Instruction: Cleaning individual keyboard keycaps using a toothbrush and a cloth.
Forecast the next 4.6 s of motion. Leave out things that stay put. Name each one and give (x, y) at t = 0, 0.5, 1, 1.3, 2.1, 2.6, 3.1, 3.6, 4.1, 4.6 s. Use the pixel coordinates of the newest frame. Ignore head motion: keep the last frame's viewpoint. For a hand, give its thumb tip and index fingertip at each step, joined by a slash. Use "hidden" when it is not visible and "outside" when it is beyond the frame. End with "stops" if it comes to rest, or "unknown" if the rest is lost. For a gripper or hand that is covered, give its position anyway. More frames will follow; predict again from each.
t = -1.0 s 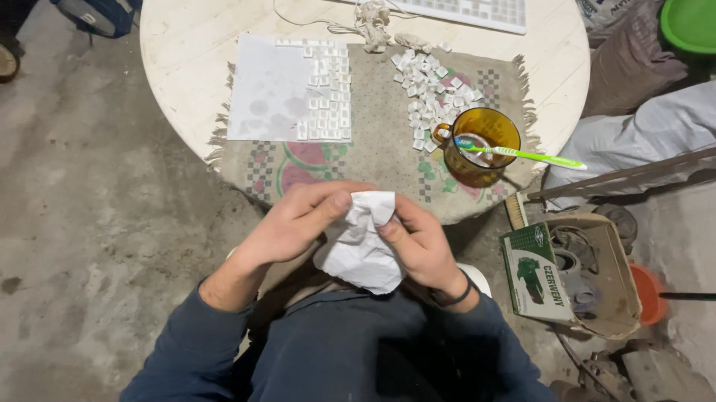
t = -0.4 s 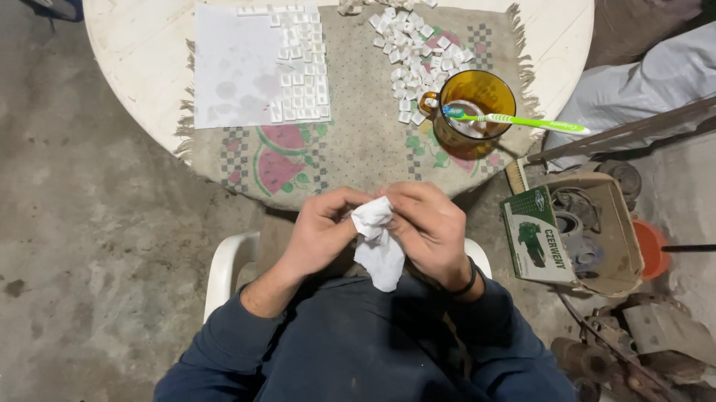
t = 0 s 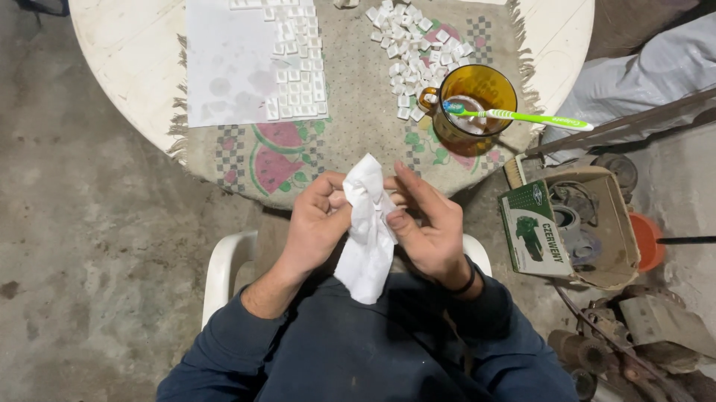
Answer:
white cleaning cloth: (366, 231) (359, 221) (369, 227) (368, 228) (366, 217) (371, 223) (374, 237) (373, 237) (368, 244) (364, 254)
left hand: (357, 204)/(358, 193) (350, 206)/(352, 180) (360, 217)/(371, 193) (362, 219)/(367, 198) (363, 215)/(366, 197) (369, 219)/(368, 197) (357, 213)/(367, 206) (367, 219)/(367, 209) (362, 216)/(367, 209) (356, 211)/(366, 206)
right hand: (388, 213)/(396, 168) (382, 231)/(378, 180) (413, 207)/(397, 186) (384, 217)/(384, 200) (389, 204)/(382, 191) (384, 215)/(381, 202) (381, 221)/(386, 205) (380, 226)/(386, 210) (385, 223)/(384, 206) (367, 227)/(376, 202)

